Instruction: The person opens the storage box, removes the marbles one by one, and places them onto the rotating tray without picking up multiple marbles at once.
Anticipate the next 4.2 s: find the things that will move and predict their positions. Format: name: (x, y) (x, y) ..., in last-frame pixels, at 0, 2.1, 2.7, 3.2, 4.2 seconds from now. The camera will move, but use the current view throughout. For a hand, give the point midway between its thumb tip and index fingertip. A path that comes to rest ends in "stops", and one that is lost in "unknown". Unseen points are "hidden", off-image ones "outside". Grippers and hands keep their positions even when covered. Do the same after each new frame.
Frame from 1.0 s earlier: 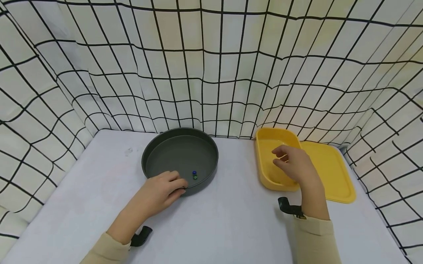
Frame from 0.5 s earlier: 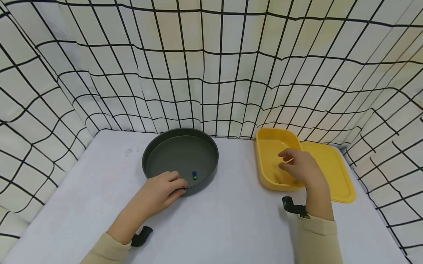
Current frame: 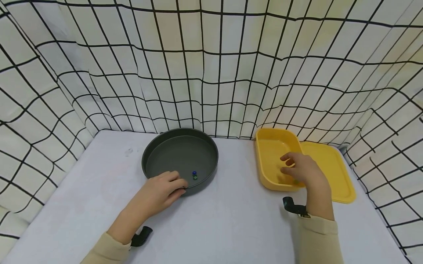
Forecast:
right hand: (271, 165) (258, 174) (255, 166) (253, 153) (240, 144)

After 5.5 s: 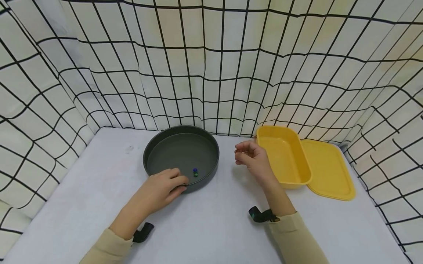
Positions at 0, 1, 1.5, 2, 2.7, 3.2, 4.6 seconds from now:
red marble: (236, 152) (213, 141) (205, 151) (202, 154) (202, 159) (201, 163) hidden
right hand: (227, 150) (204, 143) (198, 151) (195, 154) (194, 159) stops

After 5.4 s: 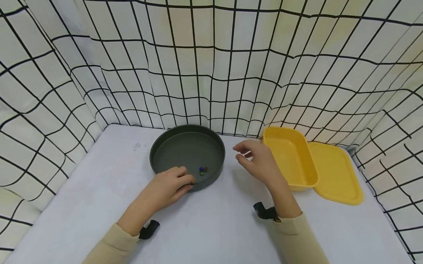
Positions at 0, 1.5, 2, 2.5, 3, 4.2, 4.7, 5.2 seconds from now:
left hand: (185, 185) (160, 181) stops
right hand: (228, 152) (265, 168) (264, 172) (264, 174) (263, 172) (263, 169) (261, 163) (262, 157)

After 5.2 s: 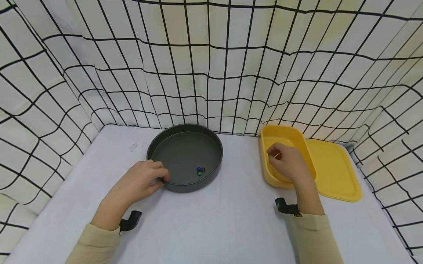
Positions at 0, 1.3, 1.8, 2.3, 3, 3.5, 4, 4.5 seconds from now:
clear greenish marble: hidden (257, 154) (251, 157) (247, 159) (241, 162) (240, 162) (228, 162) (214, 164)
right hand: (259, 155) (247, 156) (242, 158) (238, 159) (233, 162) (232, 162) (220, 162) (207, 165)

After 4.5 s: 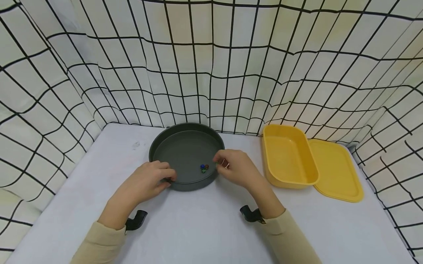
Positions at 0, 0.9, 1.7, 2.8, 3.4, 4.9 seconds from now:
clear greenish marble: (216, 164) (196, 164) hidden (185, 164) stops
right hand: (209, 164) (190, 164) (187, 171) (219, 158) (251, 153) (263, 170)

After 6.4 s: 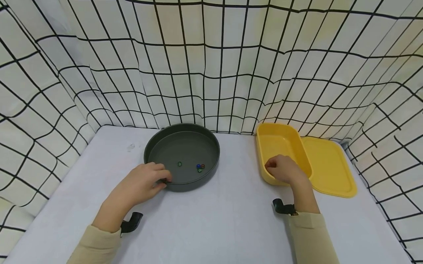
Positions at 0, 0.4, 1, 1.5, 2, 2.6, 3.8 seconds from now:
pale glass marble: hidden hidden hidden hidden hidden (239, 153) (212, 156)
right hand: (257, 168) (258, 163) (257, 154) (252, 154) (248, 155) (229, 153) (204, 157)

